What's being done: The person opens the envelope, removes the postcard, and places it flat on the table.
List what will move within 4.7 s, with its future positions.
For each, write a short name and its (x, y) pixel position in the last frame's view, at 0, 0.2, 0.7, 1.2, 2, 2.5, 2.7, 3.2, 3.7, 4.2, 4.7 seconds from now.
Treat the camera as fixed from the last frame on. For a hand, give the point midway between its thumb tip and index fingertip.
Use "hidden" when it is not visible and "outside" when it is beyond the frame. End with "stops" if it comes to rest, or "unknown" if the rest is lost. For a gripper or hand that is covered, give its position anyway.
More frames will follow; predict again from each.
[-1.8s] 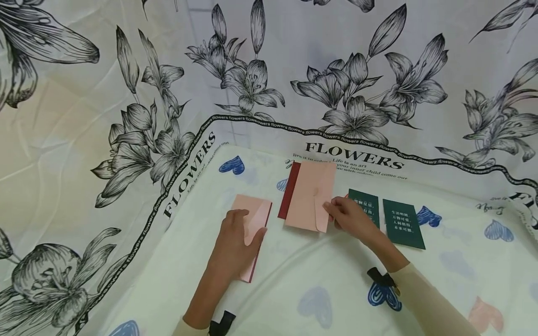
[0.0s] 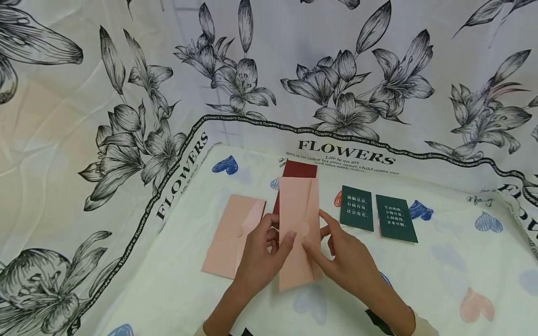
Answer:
pink envelope: (299, 232) (299, 233) (296, 227) (291, 222) (291, 221) (295, 225) (295, 224) (281, 222) (275, 222) (271, 227) (269, 231)
green postcard with four large characters: hidden hidden (316, 219) (310, 214) (315, 221) (322, 230) (323, 230) (328, 224) (343, 223) (366, 227) (415, 225)
left hand: (287, 231) (286, 231) (281, 229) (274, 223) (276, 225) (280, 229) (280, 229) (261, 230) (256, 223) (250, 215) (256, 216)
right hand: (305, 229) (309, 230) (317, 227) (331, 221) (323, 226) (326, 230) (327, 229) (348, 224) (365, 222) (387, 224) (439, 220)

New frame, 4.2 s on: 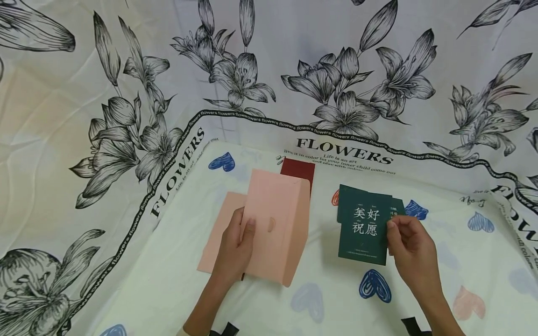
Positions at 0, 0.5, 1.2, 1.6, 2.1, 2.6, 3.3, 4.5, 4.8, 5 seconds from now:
pink envelope: (270, 226) (268, 230) (271, 232) (273, 233) (273, 235) (278, 238) (286, 239) (305, 247) (304, 247) (301, 246)
green postcard with four large characters: (366, 227) (413, 225) (445, 224) (442, 226) hidden hidden (431, 228) stops
left hand: (249, 214) (255, 215) (258, 217) (259, 218) (261, 220) (263, 222) (273, 223) (291, 239) stops
right hand: (386, 224) (436, 221) (469, 221) (469, 223) unknown

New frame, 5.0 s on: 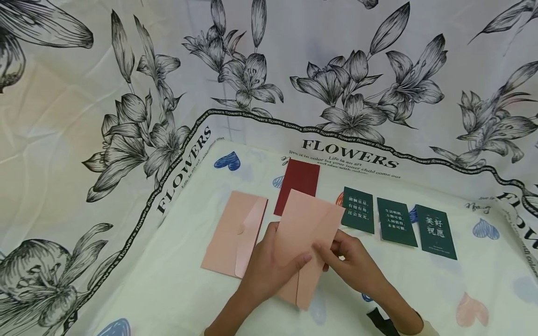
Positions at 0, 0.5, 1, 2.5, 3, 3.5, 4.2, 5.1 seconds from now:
pink envelope: (306, 246) (292, 244) (243, 230) (239, 235) stops
dark red envelope: (297, 186) (297, 186) (297, 186) (298, 193) (299, 192) (303, 192) (307, 209) (304, 236)
left hand: (294, 240) (278, 234) (231, 219) (240, 223) (252, 226) (256, 227) (278, 226) (288, 224)
right hand: (309, 244) (302, 242) (311, 238) (311, 206) (306, 207) (309, 202) (308, 222) (307, 250)

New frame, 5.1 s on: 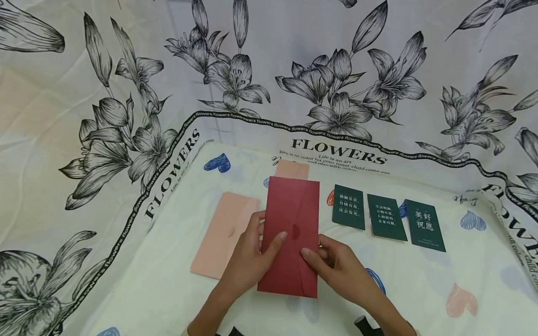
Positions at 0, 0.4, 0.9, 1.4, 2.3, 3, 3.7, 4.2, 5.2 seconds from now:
dark red envelope: (290, 235) (292, 234) (294, 238) (293, 234) (292, 231) (293, 232) (298, 235) (295, 234) (280, 226)
green postcard with three lines of text: hidden hidden hidden hidden (305, 224) (308, 228) (323, 244) (324, 249) (350, 250)
left hand: (276, 224) (279, 227) (282, 231) (279, 228) (273, 225) (276, 228) (284, 233) (280, 230) (264, 222)
right hand: (297, 249) (305, 233) (305, 235) (318, 238) (334, 234) (328, 237) (322, 244) (333, 244) (373, 244)

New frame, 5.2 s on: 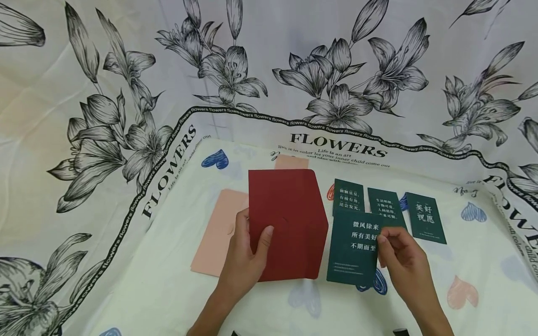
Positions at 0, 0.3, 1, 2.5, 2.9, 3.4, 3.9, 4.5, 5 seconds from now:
dark red envelope: (280, 224) (277, 224) (277, 230) (299, 241) (306, 246) (308, 249) (304, 247) (288, 245) (224, 224)
green postcard with three lines of text: (353, 249) (369, 249) (370, 264) (365, 257) stops
left hand: (263, 220) (260, 219) (265, 220) (288, 232) (297, 240) (298, 243) (295, 242) (277, 236) (215, 216)
right hand: (375, 239) (390, 241) (390, 254) (341, 251) (325, 251) (320, 249) (313, 246) (303, 247) (316, 243)

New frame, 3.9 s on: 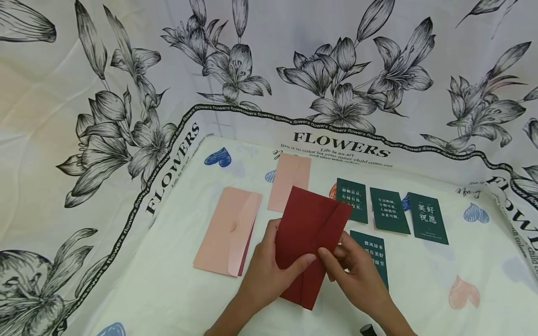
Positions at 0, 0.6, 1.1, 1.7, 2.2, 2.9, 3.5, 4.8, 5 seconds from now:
dark red envelope: (308, 245) (292, 243) (228, 221) (228, 226) (228, 231) (223, 231) stops
pink envelope: (289, 181) (289, 181) (289, 181) (289, 181) (289, 181) (288, 186) (284, 186) (308, 202) (307, 214)
left hand: (298, 240) (280, 234) (219, 214) (214, 218) (213, 222) (232, 226) (239, 229) (267, 226) (275, 226)
right hand: (316, 244) (306, 245) (319, 242) (318, 241) (316, 234) (298, 198) (296, 195) (325, 221) (326, 234)

